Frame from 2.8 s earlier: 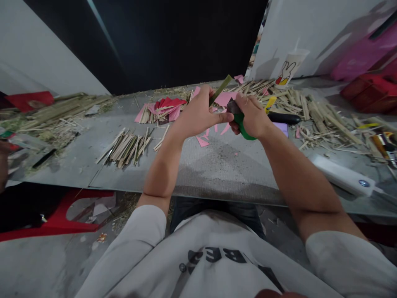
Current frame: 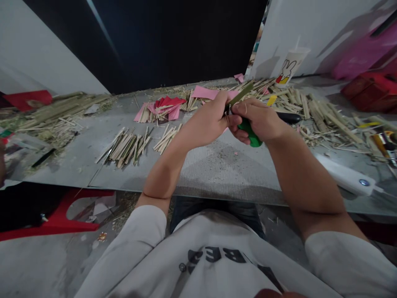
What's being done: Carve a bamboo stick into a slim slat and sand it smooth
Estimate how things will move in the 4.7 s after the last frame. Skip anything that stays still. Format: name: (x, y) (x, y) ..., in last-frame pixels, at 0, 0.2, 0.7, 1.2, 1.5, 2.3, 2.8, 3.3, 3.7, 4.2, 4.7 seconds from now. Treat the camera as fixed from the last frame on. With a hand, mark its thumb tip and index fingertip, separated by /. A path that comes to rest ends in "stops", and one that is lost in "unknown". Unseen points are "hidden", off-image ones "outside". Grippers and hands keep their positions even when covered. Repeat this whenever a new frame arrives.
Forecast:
flat green bamboo strip: (236, 99) (234, 98) (237, 101) (238, 97) (235, 95) (233, 89) (243, 89) (237, 81) (249, 88) (249, 95) (250, 88)
green-handled carving knife: (246, 127) (245, 125) (247, 130) (248, 127) (246, 125) (249, 119) (256, 114) (248, 120) (246, 131) (245, 133) (245, 129)
left hand: (245, 114)/(228, 112) (245, 108)/(227, 111) (248, 118)/(228, 113) (255, 109)/(226, 112) (250, 102)/(229, 108) (249, 100)/(226, 105) (224, 112)/(226, 109) (224, 101)/(225, 99) (234, 122)/(228, 107) (234, 129)/(225, 114) (250, 124)/(236, 112)
right hand: (227, 104)/(240, 124) (230, 98)/(240, 120) (227, 106)/(238, 128) (230, 100)/(242, 123) (232, 90)/(242, 119) (240, 84)/(243, 113) (239, 81)/(251, 101) (234, 88)/(240, 111) (225, 110)/(242, 126) (220, 119)/(239, 132) (224, 113)/(242, 131)

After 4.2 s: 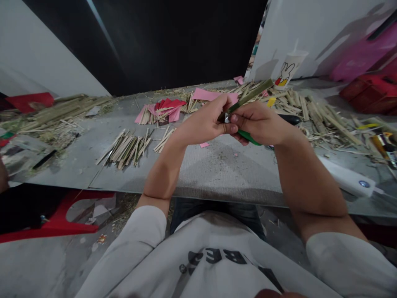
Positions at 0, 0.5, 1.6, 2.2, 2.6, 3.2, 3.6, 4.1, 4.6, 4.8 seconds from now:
flat green bamboo strip: (248, 98) (248, 91) (248, 88) (246, 90) (248, 87) (247, 82) (246, 93) stops
green-handled carving knife: (244, 134) (244, 131) (249, 129) (248, 130) (248, 128) (245, 126) (249, 128) stops
left hand: (233, 130)/(225, 116) (249, 126)/(235, 114) (250, 119)/(227, 111) (251, 119)/(227, 111) (243, 119)/(224, 110) (258, 111)/(228, 104) (257, 114)/(225, 109) (256, 116)/(226, 109) (256, 108)/(222, 110) (255, 110)/(226, 110)
right hand: (219, 121)/(238, 134) (224, 115)/(241, 133) (233, 111)/(244, 127) (226, 112)/(241, 127) (229, 107)/(242, 123) (222, 108)/(242, 122) (226, 115)/(245, 124) (225, 112)/(243, 124) (231, 101)/(243, 120) (228, 108)/(244, 120)

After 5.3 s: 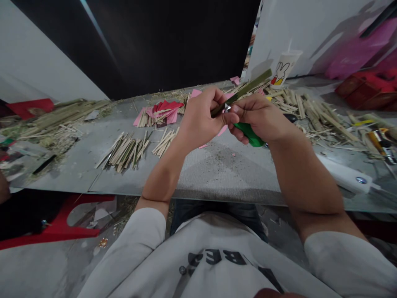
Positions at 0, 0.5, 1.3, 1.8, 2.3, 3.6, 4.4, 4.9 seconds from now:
left hand: (249, 113)/(219, 112) (249, 109)/(215, 111) (245, 109)/(217, 111) (241, 102)/(211, 109) (243, 115)/(216, 110) (246, 112)/(224, 109) (243, 106)/(221, 108) (245, 106)/(220, 110)
right hand: (220, 111)/(237, 123) (220, 107)/(235, 124) (214, 114)/(231, 127) (220, 100)/(234, 117) (218, 111)/(231, 126) (215, 114)/(234, 129) (213, 112)/(233, 125) (216, 109)/(234, 123)

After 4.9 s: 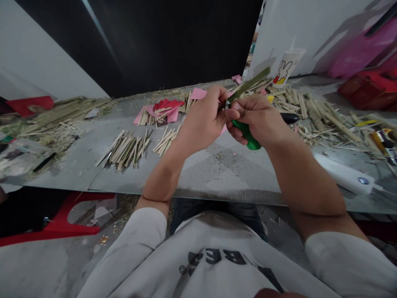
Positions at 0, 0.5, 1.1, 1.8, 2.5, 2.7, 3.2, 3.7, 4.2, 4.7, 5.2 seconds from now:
flat green bamboo strip: (243, 89) (244, 94) (246, 91) (240, 95) (238, 94) (238, 94) (234, 93) (231, 93) (235, 88) (242, 93) (234, 93)
green-handled carving knife: (244, 129) (241, 132) (244, 131) (240, 131) (237, 130) (237, 129) (237, 126) (235, 123) (249, 113) (241, 131) (238, 126)
left hand: (249, 104)/(223, 108) (233, 114)/(223, 110) (250, 106)/(222, 109) (238, 109)/(221, 108) (243, 105)/(217, 107) (244, 101)/(214, 107) (241, 100)/(211, 107) (237, 102)/(207, 105) (245, 115)/(219, 106) (246, 113)/(223, 108) (244, 107)/(210, 109)
right hand: (219, 108)/(237, 122) (216, 123)/(234, 128) (219, 108)/(240, 122) (215, 114)/(231, 128) (214, 109)/(231, 123) (213, 109)/(232, 121) (221, 98)/(234, 119) (224, 92)/(234, 117) (241, 77)/(243, 108) (222, 107)/(234, 125) (218, 98)/(233, 118)

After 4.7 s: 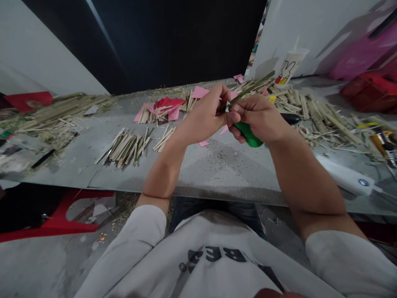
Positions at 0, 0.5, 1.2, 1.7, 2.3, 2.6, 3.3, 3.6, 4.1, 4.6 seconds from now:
flat green bamboo strip: (247, 91) (238, 91) (239, 95) (240, 94) (239, 96) (236, 92) (238, 91) (240, 94) (240, 89) (239, 88)
left hand: (250, 112)/(227, 106) (249, 105)/(213, 106) (248, 111)/(217, 107) (251, 108)/(218, 108) (248, 112)/(219, 109) (246, 105)/(215, 107) (250, 99)/(217, 107) (252, 108)/(222, 108) (248, 103)/(225, 107) (250, 101)/(219, 106)
right hand: (227, 105)/(237, 123) (223, 96)/(237, 117) (223, 102)/(235, 120) (223, 99)/(235, 120) (223, 102)/(235, 122) (226, 95)/(236, 117) (225, 94)/(235, 113) (221, 104)/(238, 118) (224, 96)/(237, 114) (224, 94)/(239, 114)

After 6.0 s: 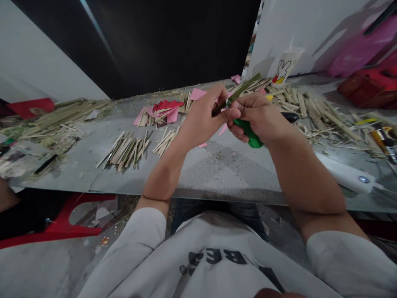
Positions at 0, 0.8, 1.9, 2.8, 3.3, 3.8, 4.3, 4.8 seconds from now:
flat green bamboo strip: (237, 94) (235, 92) (234, 90) (225, 95) (224, 89) (230, 91) (236, 94) (240, 99)
green-handled carving knife: (245, 127) (242, 127) (243, 127) (235, 123) (237, 124) (241, 125) (242, 132) (241, 134)
left hand: (248, 110)/(221, 111) (248, 107)/(219, 111) (247, 106)/(221, 110) (235, 114)/(212, 106) (209, 105)/(212, 102) unknown
right hand: (219, 104)/(236, 121) (219, 105)/(232, 120) (222, 101)/(232, 119) (220, 124)/(233, 130) unknown

